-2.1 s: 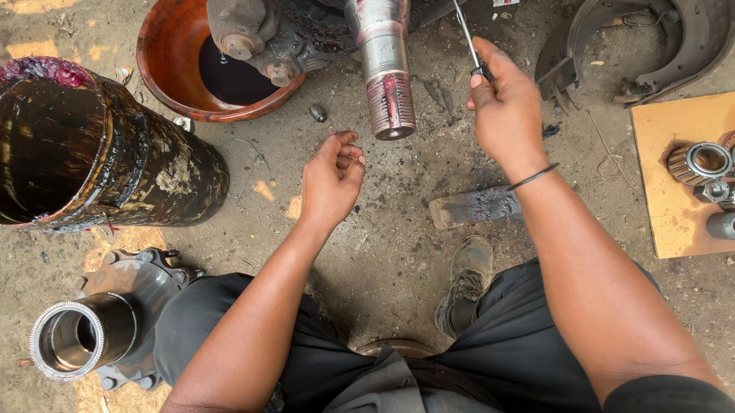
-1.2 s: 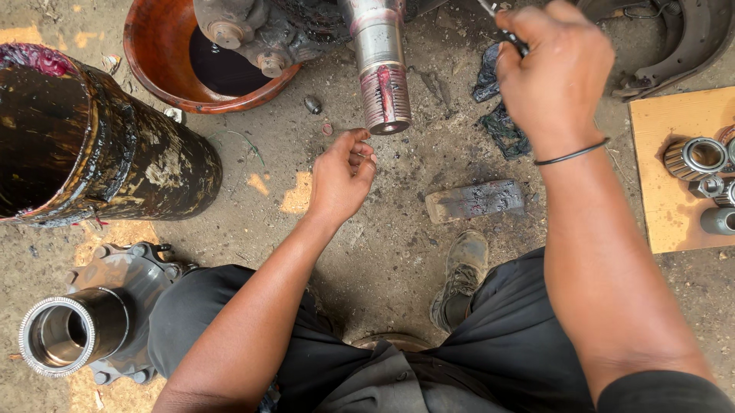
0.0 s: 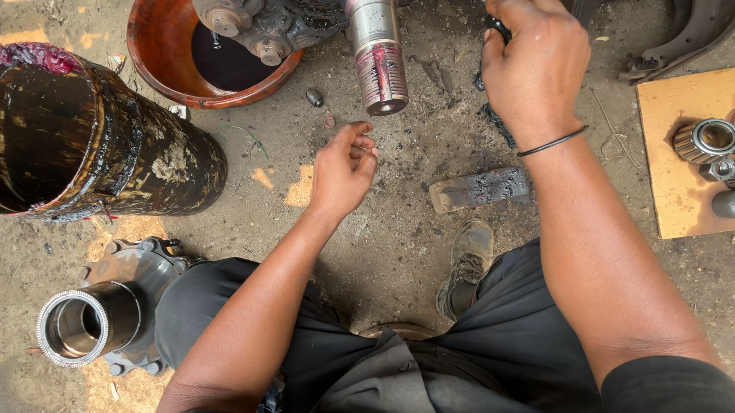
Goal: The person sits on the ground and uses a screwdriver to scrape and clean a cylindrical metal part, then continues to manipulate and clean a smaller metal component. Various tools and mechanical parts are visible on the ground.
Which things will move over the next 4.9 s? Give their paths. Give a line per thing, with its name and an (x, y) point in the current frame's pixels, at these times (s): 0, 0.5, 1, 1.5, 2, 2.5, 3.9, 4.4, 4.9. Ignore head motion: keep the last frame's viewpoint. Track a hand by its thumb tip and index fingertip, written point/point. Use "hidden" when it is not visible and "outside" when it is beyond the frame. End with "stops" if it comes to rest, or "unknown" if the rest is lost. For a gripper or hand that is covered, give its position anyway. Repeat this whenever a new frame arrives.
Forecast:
screwdriver with black handle: (497, 25) (491, 29) (462, 44) (464, 35) (448, 44) (514, 28) hidden hidden hidden
left hand: (372, 152)/(370, 127) (375, 150)/(372, 123) (475, 130)/(449, 65) (475, 130)/(449, 59) (464, 126)/(432, 64) (460, 130)/(431, 67) (404, 119)/(376, 45) (410, 132)/(383, 75) (410, 130)/(379, 73)
right hand: (495, 32)/(492, 13) (485, 45)/(495, 24) (469, 55)/(459, 75) (467, 45)/(456, 66) (452, 57)/(434, 76) (524, 45)/(537, 26) (538, 10)/(542, 22) unknown

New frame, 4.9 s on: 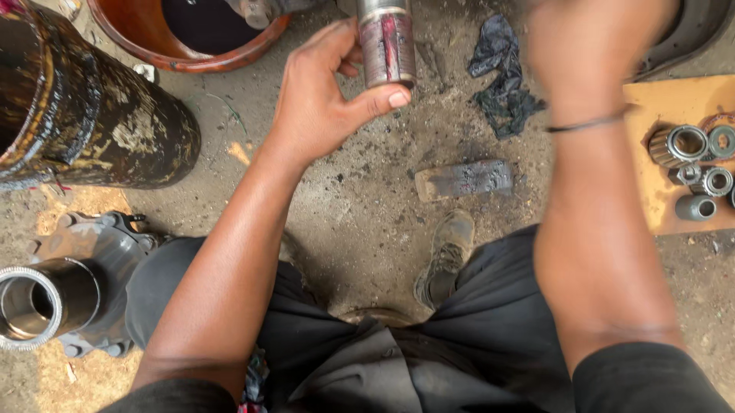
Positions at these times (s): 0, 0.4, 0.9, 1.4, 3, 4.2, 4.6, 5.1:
left hand: (412, 107)/(381, 45) (411, 109)/(380, 41) (414, 104)/(383, 34) (414, 103)/(385, 33) (419, 117)/(382, 33) (420, 123)/(383, 34) stops
right hand: outside/(559, 3) outside/(597, 1) unknown

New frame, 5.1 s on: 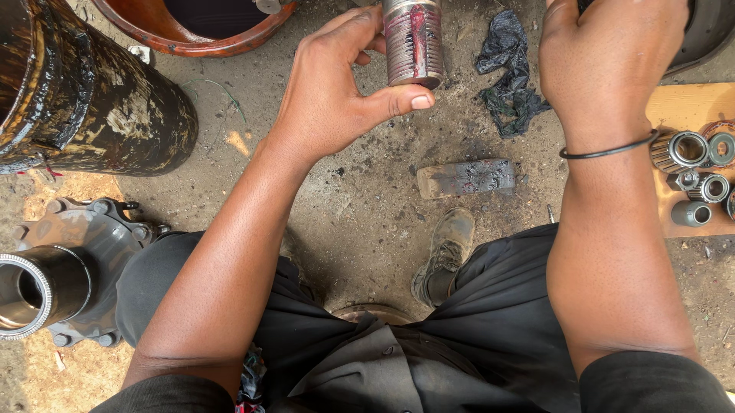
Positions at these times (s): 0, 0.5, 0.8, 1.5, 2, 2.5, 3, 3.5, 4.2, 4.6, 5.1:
screwdriver with black handle: (583, 5) (581, 9) (567, 16) (540, 0) (502, 10) (486, 23) hidden hidden outside (483, 5) hidden
left hand: (430, 116)/(391, 26) (428, 114)/(393, 13) (430, 107)/(397, 23) (435, 103)/(394, 17) (429, 97)/(392, 7) (421, 93)/(390, 2) (426, 99)/(390, 17) (437, 104)/(395, 31) (439, 103)/(400, 32) (435, 100)/(398, 14) (436, 98)/(404, 14)
right hand: (572, 3)/(577, 20) (569, 6)/(577, 20) (553, 12)/(553, 9) (533, 13)/outside (511, 29)/outside (484, 36)/(490, 0) (521, 34)/(514, 4) (549, 12)/outside (551, 15)/outside (495, 36)/outside (492, 33)/outside

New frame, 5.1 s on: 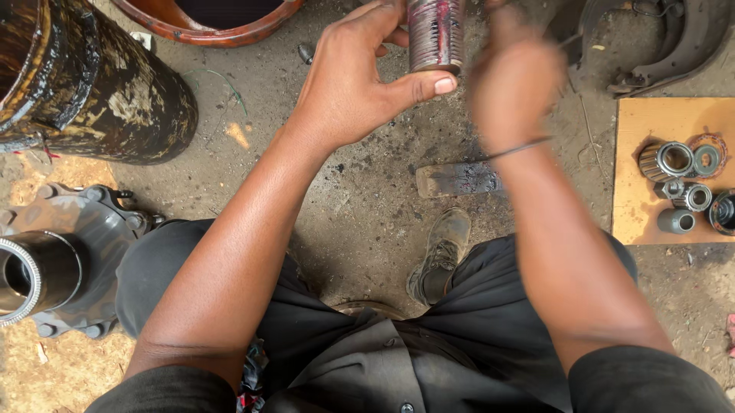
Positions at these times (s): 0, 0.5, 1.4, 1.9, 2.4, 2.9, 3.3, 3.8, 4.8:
screwdriver with black handle: hidden hidden (472, 22) (467, 18) (462, 14) (451, 1) outside outside hidden
left hand: (449, 92)/(422, 9) (447, 90)/(421, 8) (438, 84)/(411, 10) (445, 90)/(410, 26) (445, 87)/(408, 18) (475, 93)/(417, 10) (476, 82)/(415, 25) (478, 89)/(422, 24) (484, 90)/(427, 24)
right hand: (499, 35)/(496, 1) (498, 33)/(494, 11) (453, 38)/(460, 7) (451, 42)/(462, 3) (459, 26)/(464, 3) (477, 17)/(472, 22) outside/(496, 12) outside/(477, 6) (490, 9)/(490, 6)

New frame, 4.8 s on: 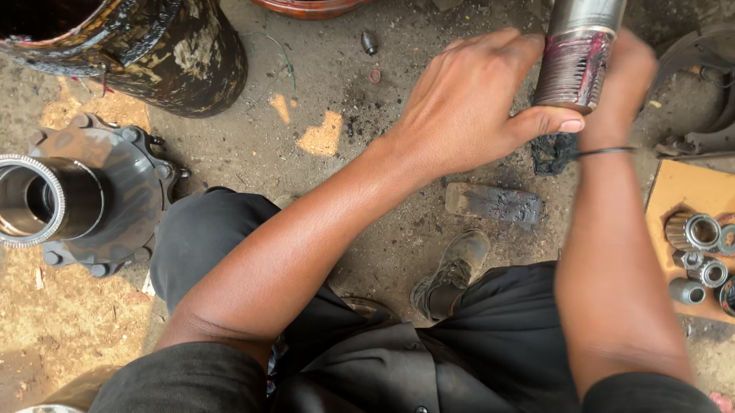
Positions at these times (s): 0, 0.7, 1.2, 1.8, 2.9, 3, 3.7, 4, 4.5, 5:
screwdriver with black handle: hidden (528, 9) (528, 17) (474, 17) (481, 17) (482, 17) (488, 12) (509, 18) (510, 21) (484, 13)
left hand: (580, 135)/(534, 54) (578, 138)/(530, 59) (573, 136)/(528, 59) (577, 125)/(525, 67) (574, 125)/(520, 64) (568, 132)/(508, 80) (568, 126)/(515, 71) (570, 125)/(521, 68) (568, 120)/(519, 64) (570, 120)/(513, 69)
right hand: (574, 47)/(574, 45) (546, 62)/(545, 64) (525, 74)/(529, 69) (486, 70)/(489, 62) (500, 95)/(507, 96) (509, 74)/(513, 69) (509, 89)/(523, 79) (520, 85)/(521, 82) (506, 95)/(512, 95) (516, 85)/(527, 75)

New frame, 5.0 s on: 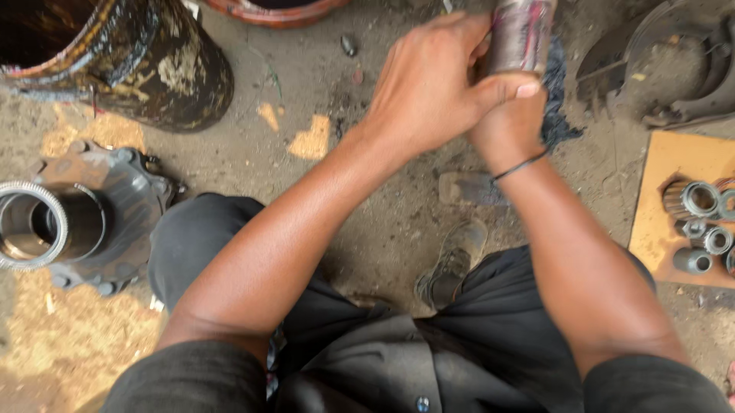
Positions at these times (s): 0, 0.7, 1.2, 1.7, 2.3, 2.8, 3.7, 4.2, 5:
screwdriver with black handle: (448, 7) (447, 9) (447, 10) (482, 9) (469, 16) (476, 13) (487, 7) (452, 7) outside
left hand: (535, 100)/(478, 58) (535, 102)/(492, 41) (536, 103)/(486, 63) (541, 102)/(491, 56) (541, 106)/(484, 63) (540, 109)/(483, 63) (533, 95)/(485, 47) (542, 96)/(503, 35) (537, 97)/(488, 48)
right hand: (488, 73)/(497, 63) (485, 70)/(492, 66) (487, 59)/(502, 47) (473, 72)/(480, 71) (458, 84)/(466, 72) (425, 121)/(442, 102) (492, 50)/(498, 45) (472, 47)/(476, 41) (461, 36)/(459, 35)

